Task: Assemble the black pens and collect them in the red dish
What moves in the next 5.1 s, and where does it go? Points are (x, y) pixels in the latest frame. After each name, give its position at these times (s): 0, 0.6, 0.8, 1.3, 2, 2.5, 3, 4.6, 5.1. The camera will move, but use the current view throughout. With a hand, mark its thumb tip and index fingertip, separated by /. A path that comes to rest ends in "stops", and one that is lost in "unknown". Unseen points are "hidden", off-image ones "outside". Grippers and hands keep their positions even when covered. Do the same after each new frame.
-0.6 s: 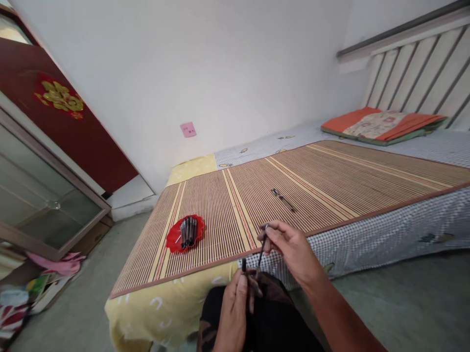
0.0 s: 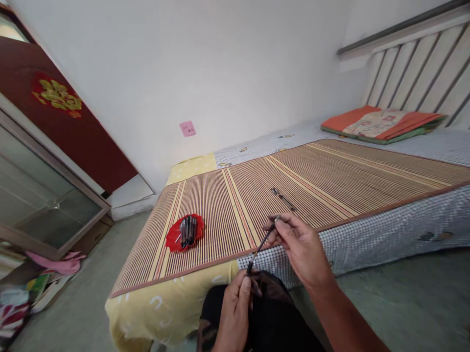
right hand: (274, 220)/(270, 218) (253, 241)/(247, 241) (257, 236)/(247, 237) (248, 247)/(242, 249) (247, 248)/(249, 252) (249, 246)/(243, 247) (247, 243)/(240, 244) (265, 204)/(271, 196) (265, 199)/(266, 198)

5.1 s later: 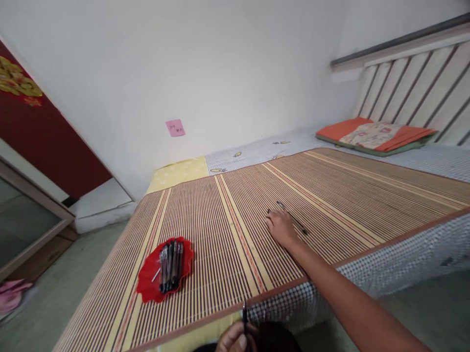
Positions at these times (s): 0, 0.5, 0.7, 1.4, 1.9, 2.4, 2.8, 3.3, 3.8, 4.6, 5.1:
black pen barrel: hidden hidden (245, 324) (241, 335) (243, 333) (242, 339) (240, 339) (243, 344) (245, 336) (182, 324) (161, 264)
clear and black pen cap: (269, 212) (264, 217) (260, 232) (257, 290) (251, 289) (243, 317) (242, 315) (246, 325) (246, 322) (181, 292) (160, 248)
right hand: (269, 217)/(269, 215) (266, 219)/(266, 217) (268, 233)/(261, 231) (255, 299)/(253, 288) (249, 297)/(248, 293) (243, 323)/(244, 321) (241, 325)/(243, 323) (241, 315)/(244, 317) (242, 307)/(244, 307) (259, 321)/(252, 326) (250, 332)/(250, 348)

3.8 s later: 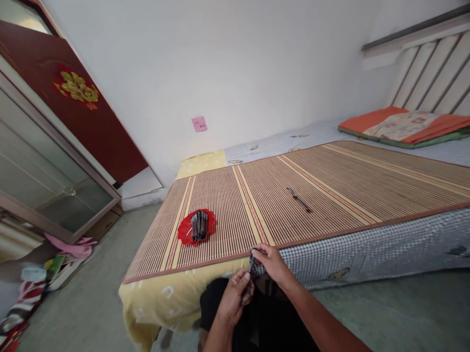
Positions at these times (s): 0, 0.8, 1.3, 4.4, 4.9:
black pen barrel: (251, 268) (210, 254) (192, 224) hidden hidden
clear and black pen cap: (253, 258) (209, 235) (192, 212) hidden hidden
black pen barrel: (302, 203) (302, 203) (302, 203) (234, 258) (229, 263)
left hand: (251, 272)/(252, 275) (212, 254)/(213, 252) (193, 226)/(195, 225) (246, 265)/(249, 262) unknown
right hand: (250, 250)/(252, 253) (262, 260)/(257, 267) (256, 272)/(255, 283) (254, 275)/(251, 271) (305, 203)/(306, 204)

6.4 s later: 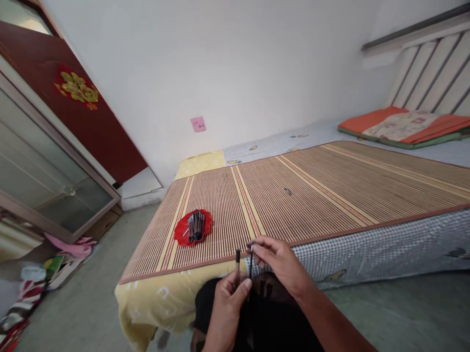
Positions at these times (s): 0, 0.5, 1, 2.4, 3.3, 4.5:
black pen barrel: (237, 269) (241, 271) (243, 276) (243, 273) (249, 272) (248, 274)
thin black pen refill: (250, 264) (259, 265) (270, 236) hidden hidden hidden
right hand: (252, 243)/(249, 246) (265, 238)/(262, 241) (284, 219)/(281, 218) (254, 240)/(244, 241) (252, 244)/(243, 243) (246, 251)/(248, 255)

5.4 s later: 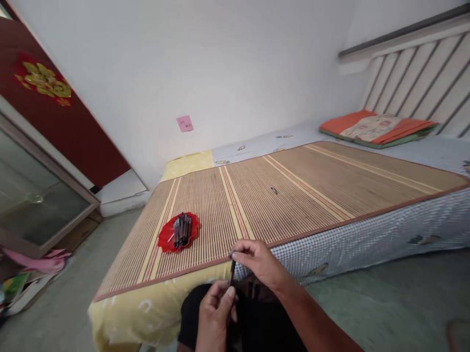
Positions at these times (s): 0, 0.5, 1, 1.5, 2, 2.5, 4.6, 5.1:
black pen barrel: (231, 278) (226, 271) (222, 265) (222, 272) (224, 279) (218, 284) (174, 238) hidden
clear and black pen cap: (274, 191) (274, 191) (268, 197) (243, 230) (213, 254) (202, 272) hidden hidden
right hand: (230, 255)/(233, 259) (266, 200)/(266, 196) (274, 200)/(272, 200) (247, 236)/(246, 231) (226, 248)/(231, 243) (213, 267)/(223, 264) unknown

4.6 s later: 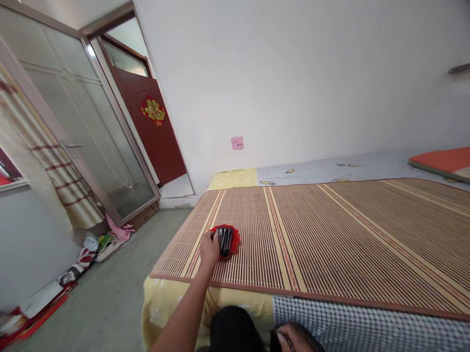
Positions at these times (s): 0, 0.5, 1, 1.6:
left hand: (217, 235)/(219, 238) (274, 325)/(274, 313) outside (247, 248)/(249, 223)

